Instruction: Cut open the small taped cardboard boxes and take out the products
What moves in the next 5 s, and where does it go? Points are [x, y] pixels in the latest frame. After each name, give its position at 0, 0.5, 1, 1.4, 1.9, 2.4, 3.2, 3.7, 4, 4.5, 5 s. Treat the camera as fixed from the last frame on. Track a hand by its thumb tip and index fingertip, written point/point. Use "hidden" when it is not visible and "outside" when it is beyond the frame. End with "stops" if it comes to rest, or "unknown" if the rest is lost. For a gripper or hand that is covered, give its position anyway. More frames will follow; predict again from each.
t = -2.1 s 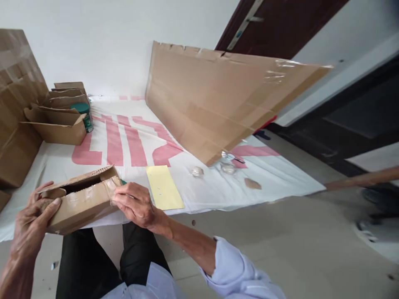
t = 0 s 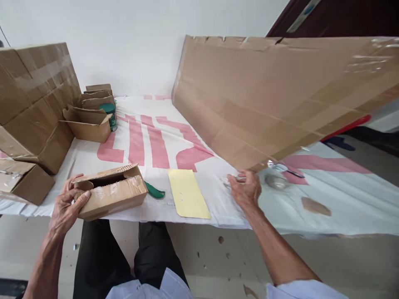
left hand: [89, 191]/[90, 197] [92, 212]/[90, 194] [93, 214]/[90, 195] [93, 212]/[88, 193] [94, 214]/[89, 194] stops
right hand: [228, 174]/[235, 174] [231, 176]/[226, 179] [225, 179]/[229, 172] [185, 184]/[183, 181] [170, 198]/[170, 199] [170, 198]/[170, 204] [170, 199]/[169, 205] [167, 199]/[165, 204] stops

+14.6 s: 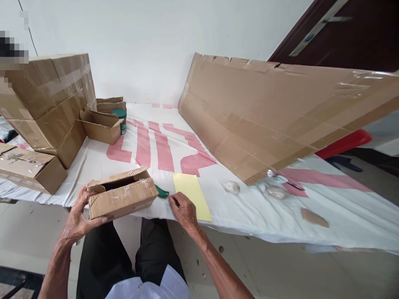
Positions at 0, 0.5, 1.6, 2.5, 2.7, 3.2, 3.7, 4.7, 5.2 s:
left hand: [107, 214]/[102, 192] [107, 215]/[102, 193] [106, 223]/[100, 201] [106, 218]/[102, 196] [107, 218]/[103, 195] [108, 219]/[103, 197] [108, 220]/[103, 197] [107, 220]/[104, 197] [106, 216]/[103, 197]
right hand: [170, 197]/[169, 202] [171, 197]/[169, 202] [170, 198]/[169, 204] [170, 196]/[171, 203] [166, 192]/[163, 195] [142, 195]/[138, 192] [143, 193]/[138, 185] [146, 184]/[140, 187] [143, 188]/[136, 190]

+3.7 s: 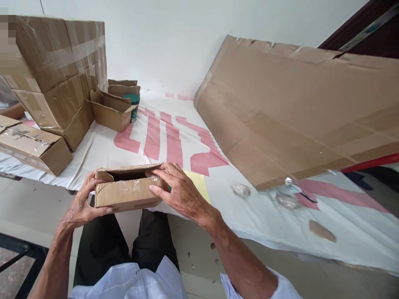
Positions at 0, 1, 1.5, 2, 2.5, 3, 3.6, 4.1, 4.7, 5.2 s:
small cardboard box: [130, 188] [128, 189] [127, 189] [131, 179] [134, 185] [132, 185] [131, 185] [133, 185] stops
left hand: [113, 207]/[109, 183] [112, 207]/[110, 184] [112, 203]/[109, 183] [112, 193]/[109, 175] [117, 198]/[114, 178] [118, 200]/[113, 180] [118, 201]/[113, 184] [120, 201]/[116, 183] [122, 197]/[118, 181] [126, 195]/[119, 180]
right hand: [153, 184]/[148, 175] [157, 175]/[150, 178] [154, 179]/[145, 181] [128, 192]/[127, 198] [161, 176]/[158, 166] [159, 169]/[153, 173] [156, 170]/[155, 173] [159, 171]/[156, 175] [158, 172]/[161, 176] [159, 169]/[156, 178]

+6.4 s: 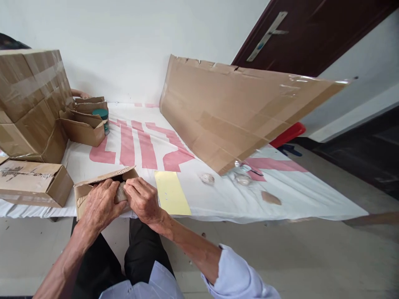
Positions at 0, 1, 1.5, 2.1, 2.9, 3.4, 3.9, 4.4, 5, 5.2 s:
small cardboard box: [105, 193] [110, 195] [112, 195] [109, 193] [107, 193] [106, 192] [107, 199] [112, 205] [124, 197] [120, 199]
strip of clear tape: [121, 191] [127, 190] [137, 185] [167, 161] [213, 169] [206, 176] hidden hidden hidden hidden
left hand: [119, 199]/[119, 195] [122, 191]/[120, 191] [129, 189]/[127, 193] [122, 190]/[122, 194] unknown
right hand: [127, 185]/[122, 193] [137, 195]/[131, 200] [141, 182]/[140, 188] [167, 152]/[168, 158] [215, 167]/[213, 172] [206, 177]/[203, 178] [206, 175]/[209, 182] [133, 207]/[131, 191] [156, 198]/[160, 193] [151, 197]/[155, 193]

